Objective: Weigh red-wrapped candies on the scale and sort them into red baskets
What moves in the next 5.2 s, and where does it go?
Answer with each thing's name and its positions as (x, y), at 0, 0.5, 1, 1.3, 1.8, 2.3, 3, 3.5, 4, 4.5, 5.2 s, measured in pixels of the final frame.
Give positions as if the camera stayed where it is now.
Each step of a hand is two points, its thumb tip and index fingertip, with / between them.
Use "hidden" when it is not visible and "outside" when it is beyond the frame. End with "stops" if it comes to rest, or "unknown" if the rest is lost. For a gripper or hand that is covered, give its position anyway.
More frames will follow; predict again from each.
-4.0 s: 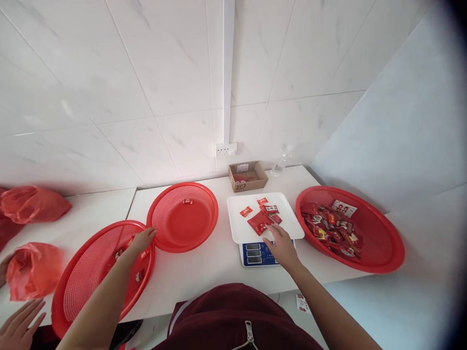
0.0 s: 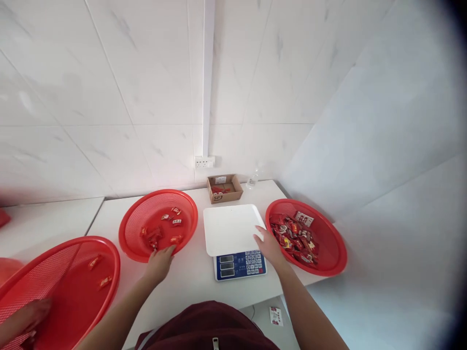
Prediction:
left hand: (169, 253)/(172, 244) (173, 250)/(174, 239) (209, 249)/(205, 246) (213, 244)/(208, 244) (206, 242)/(203, 244) (208, 244)/(208, 246) (207, 255)/(204, 256) (217, 252)/(214, 253) (242, 256)/(235, 255) (236, 263)/(231, 263) (236, 278)/(236, 281)
right hand: (256, 236)/(254, 227) (287, 258)/(289, 259) (270, 263)/(266, 259) (263, 267)/(257, 252) (257, 268)/(252, 255) (258, 267)/(253, 252) (292, 254)/(289, 248) (308, 248)/(303, 244) (288, 239)/(286, 232) unknown

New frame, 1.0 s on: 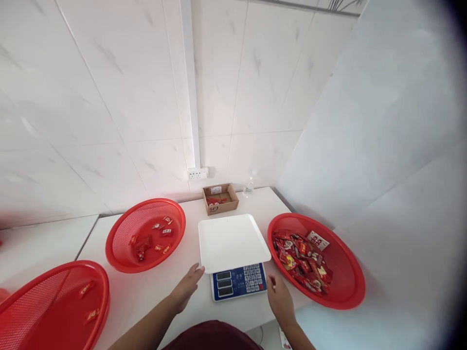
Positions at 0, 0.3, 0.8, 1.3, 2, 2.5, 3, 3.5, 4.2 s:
left hand: (203, 266)/(200, 262) (206, 260)/(203, 260) (200, 258)/(198, 260) (202, 261)/(204, 262) (199, 274)/(198, 274) (209, 270)/(208, 270) (235, 273)/(230, 272) (230, 282)/(226, 281) (229, 299)/(231, 302)
right hand: (269, 278)/(265, 274) (262, 282)/(256, 266) (256, 285)/(251, 269) (257, 283)/(252, 266) (293, 267)/(289, 260) (309, 259)/(304, 254) (286, 250)/(284, 242) unknown

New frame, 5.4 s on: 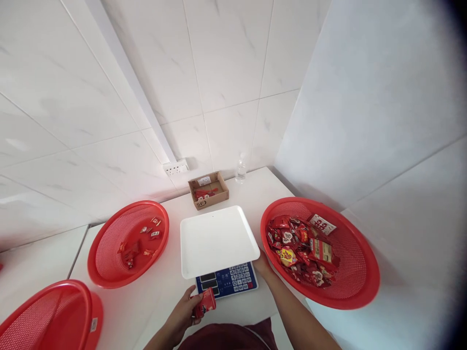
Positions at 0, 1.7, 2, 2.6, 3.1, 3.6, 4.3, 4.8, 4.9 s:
red-wrapped candy: (207, 300) (205, 234) stops
pair of red-and-white wrapped candies: hidden hidden hidden (287, 242) (230, 236) (223, 239) stops
bunch of red-wrapped candies: hidden hidden hidden hidden hidden hidden hidden (276, 237) (261, 233)
left hand: (204, 290)/(198, 287) (191, 283)/(194, 277) (190, 290)/(195, 284) (194, 296)/(198, 291) (189, 298)/(193, 293) (190, 295)/(195, 289) (193, 294)/(197, 289) (198, 296)/(201, 291) (197, 298)/(200, 292)

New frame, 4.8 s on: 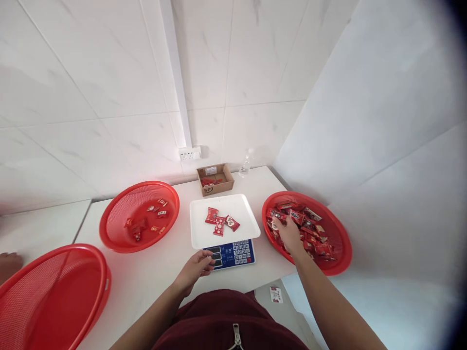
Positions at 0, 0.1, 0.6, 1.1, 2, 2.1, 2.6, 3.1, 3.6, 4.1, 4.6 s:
red plastic basket: (51, 299) (51, 299) (51, 299) (51, 299) (51, 299) (51, 299) (51, 299) (51, 299) (51, 299) (15, 341) (32, 266)
bunch of red-wrapped candies: (277, 218) (265, 213) (247, 217) (234, 222) (224, 219) stops
small red-and-white wrapped candy: hidden hidden hidden hidden (233, 231) (236, 235) (216, 292) (214, 294) (294, 246) (293, 251) (293, 251)
left hand: (213, 256)/(212, 256) (212, 257)/(211, 256) (201, 265)/(201, 263) (201, 267)/(201, 264) (199, 268)/(199, 265) (198, 269)/(199, 266) (213, 288)/(213, 286) (211, 290)/(211, 292) (139, 245)/(134, 243) (113, 258)/(88, 260) (103, 256)/(99, 248)
right hand: (275, 217)/(277, 216) (264, 213)/(266, 213) (246, 214)/(248, 215) (230, 229)/(232, 226) (230, 225)/(229, 218) (232, 227)/(231, 223) (207, 296)/(205, 265) (209, 302)/(204, 297) (288, 246)/(292, 242) (290, 251)/(294, 249) (290, 251)/(294, 249)

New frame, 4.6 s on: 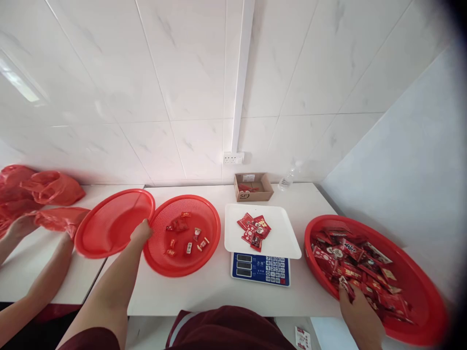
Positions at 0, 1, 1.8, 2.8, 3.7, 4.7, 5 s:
red plastic basket: (115, 223) (181, 209) (192, 222) stops
pair of red-and-white wrapped candies: (251, 234) (251, 234) (252, 234) (215, 219) hidden hidden hidden
bunch of red-wrapped candies: (260, 227) (260, 227) (260, 227) (263, 226) (213, 216) (202, 226) (202, 226)
small red-and-white wrapped candy: (347, 288) (346, 286) (346, 287) (345, 287) (346, 286) (294, 242) (237, 212)
left hand: (152, 231)/(150, 224) (202, 239)/(202, 230) (259, 247)/(260, 244) (273, 241)/(270, 221) (221, 217)/(215, 212) (230, 253)/(226, 239) (241, 263)/(238, 248)
right hand: (343, 285)/(348, 285) (343, 284)/(348, 286) (344, 283)/(347, 284) (343, 284)/(345, 283) (343, 284)/(346, 284) (308, 248)/(302, 239) (337, 264)/(342, 251)

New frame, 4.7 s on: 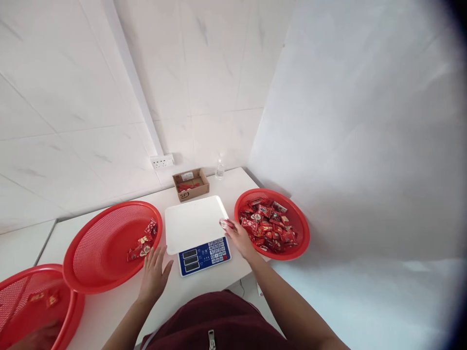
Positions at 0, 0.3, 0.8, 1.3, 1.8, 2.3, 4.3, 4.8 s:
small red-and-white wrapped candy: (226, 224) (173, 217) stops
handful of red-wrapped candies: hidden hidden hidden (282, 220) (244, 254) (198, 265) (212, 264) (211, 265)
left hand: (169, 260)/(166, 247) (181, 264)/(178, 251) (197, 263)/(193, 249) (207, 271)/(203, 255) (221, 261)/(215, 247) (185, 257)/(190, 255) unknown
right hand: (228, 226)/(226, 220) (254, 229)/(257, 218) (264, 235)/(262, 220) (275, 218)/(272, 215) (240, 245)/(237, 249) (199, 251)/(196, 252) (205, 251)/(208, 252) (206, 253)/(208, 253)

